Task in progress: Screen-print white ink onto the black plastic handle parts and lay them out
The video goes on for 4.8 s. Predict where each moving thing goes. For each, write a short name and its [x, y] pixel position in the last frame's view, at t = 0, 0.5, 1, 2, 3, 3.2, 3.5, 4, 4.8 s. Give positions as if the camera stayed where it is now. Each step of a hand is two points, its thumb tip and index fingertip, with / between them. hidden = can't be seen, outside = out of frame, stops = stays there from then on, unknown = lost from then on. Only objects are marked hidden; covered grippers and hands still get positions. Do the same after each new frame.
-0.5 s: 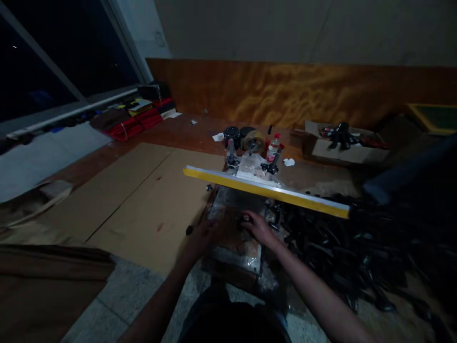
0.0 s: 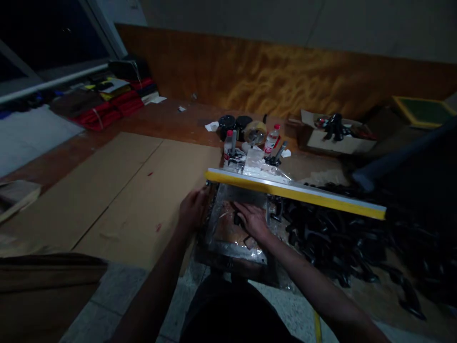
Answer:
aluminium printing screen frame: [275, 189] [254, 223] [249, 222] [273, 199] [270, 186] [270, 186] [278, 188] [255, 222] [248, 221]
small ink squeegee: [255, 159] [255, 159] [243, 209] [255, 162] [255, 162] [255, 162] [255, 162] [255, 162] [250, 208]
black plastic handle: [239, 218] hidden hidden [244, 218] [190, 215] [184, 215] stops
left hand: [203, 190]/[207, 189] [217, 208]/[219, 204] [220, 221]/[219, 211] [217, 175]/[222, 172] unknown
right hand: [238, 217]/[233, 207] [284, 192]/[283, 183] [248, 214]/[245, 214] [292, 179]/[286, 182] unknown

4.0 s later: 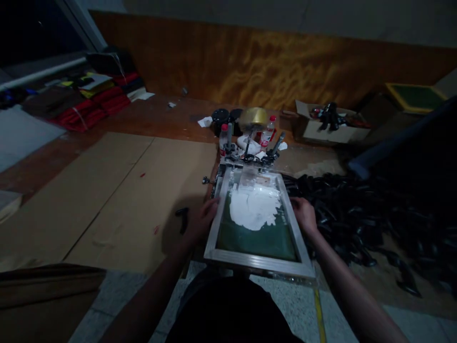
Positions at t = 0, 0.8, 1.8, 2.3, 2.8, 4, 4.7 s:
aluminium printing screen frame: [256, 217] [249, 216] [251, 217] [260, 196] [269, 176] [252, 217] [251, 215]
small ink squeegee: [248, 179] [250, 203] [243, 186] [251, 154] [251, 154] [251, 154] [243, 210]
black plastic handle: hidden hidden hidden [245, 213] [180, 210] [175, 219] [175, 219]
left hand: [215, 205]/[219, 200] [219, 215]/[220, 207] [218, 212]/[217, 203] unknown
right hand: [288, 197]/[284, 193] [252, 202]/[251, 201] [247, 190]/[242, 174] [254, 215]/[257, 214] [278, 204]/[272, 203] [283, 189]/[284, 179] [250, 218]/[245, 216]

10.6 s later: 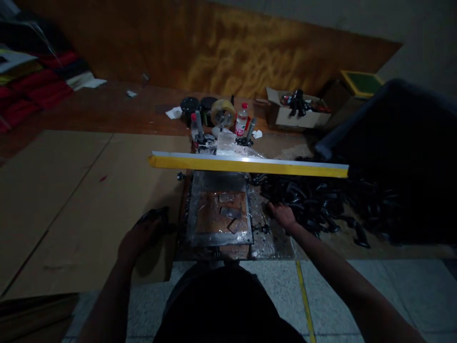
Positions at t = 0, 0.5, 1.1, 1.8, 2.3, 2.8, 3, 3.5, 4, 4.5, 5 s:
aluminium printing screen frame: [243, 162] [238, 180] [233, 205] [232, 206] [232, 207] [258, 167] [257, 164] [257, 164] [257, 164] [261, 163] [257, 167]
small ink squeegee: [226, 143] [226, 143] [226, 143] [224, 205] [216, 179] [224, 143] stops
black plastic handle: [144, 220] [134, 235] stops
black plastic handle: [268, 209] [222, 204] hidden hidden hidden [224, 205] [224, 204] [181, 224] [120, 250] [126, 248] [126, 248]
black plastic handle: hidden hidden hidden hidden hidden hidden hidden [263, 207] [232, 203] [226, 209] [220, 203]
right hand: [276, 212]/[270, 208] [225, 209]/[216, 204] [273, 183]/[272, 179] [233, 211]/[227, 212] [225, 186]/[220, 173] [236, 200]/[239, 198] [228, 209]/[228, 206] [270, 209]/[262, 203] [234, 200]/[241, 195] [228, 203]/[236, 205] [226, 206]/[222, 207]

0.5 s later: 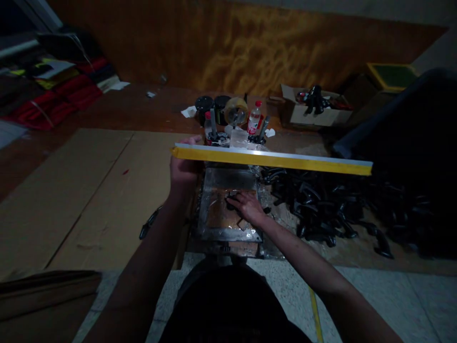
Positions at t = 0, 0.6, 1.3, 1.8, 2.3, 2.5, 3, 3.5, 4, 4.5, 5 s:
aluminium printing screen frame: [249, 178] [243, 203] [242, 204] [242, 204] [270, 164] [270, 162] [270, 162] [270, 162] [273, 161] [269, 164] [261, 182]
small ink squeegee: [239, 139] [239, 139] [234, 202] [228, 176] [237, 139] stops
black plastic handle: [232, 201] hidden hidden hidden [234, 202] [234, 202] [193, 218] [139, 238] [144, 236] stops
black plastic handle: hidden hidden hidden hidden hidden hidden [274, 206] [242, 200] [236, 206] [230, 200] [232, 206]
right hand: [235, 206]/[227, 201] [285, 182]/[284, 178] [243, 208]/[238, 208] [237, 183]/[232, 170] [246, 197]/[249, 196] [238, 206]/[239, 203] [281, 209]/[272, 202] [245, 197]/[252, 193] [238, 200]/[246, 202] [237, 203]/[233, 204] [236, 210]/[231, 201]

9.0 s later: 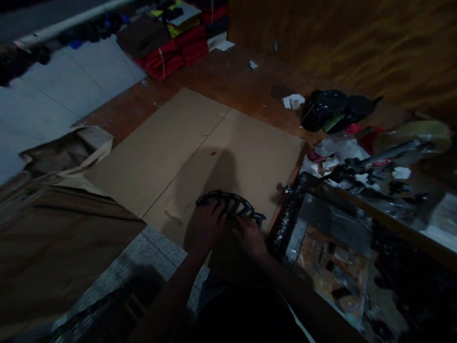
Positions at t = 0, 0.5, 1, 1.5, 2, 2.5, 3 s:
black plastic handle: [246, 210] [245, 207] [244, 205] [246, 151] [260, 129] stops
black plastic handle: [236, 204] [235, 204] [234, 201] [239, 147] [254, 126] stops
black plastic handle: [227, 202] [225, 202] [224, 197] [232, 143] [248, 121] stops
black plastic handle: [217, 198] [215, 198] [215, 194] [225, 138] [242, 118] [243, 122] [243, 122]
black plastic handle: [204, 200] [202, 201] [202, 196] [216, 139] [233, 118] stops
left hand: [225, 214]/[224, 207] [229, 217]/[228, 205] [230, 217]/[228, 206] [236, 160]/[234, 151] [253, 135]/[249, 128] [243, 162]/[238, 153] [237, 198]/[233, 187]
right hand: [235, 230]/[235, 217] [234, 228]/[235, 217] [241, 222]/[237, 214] [267, 187]/[259, 176] [264, 187]/[258, 177] [264, 186]/[258, 177] [305, 242]/[293, 232]

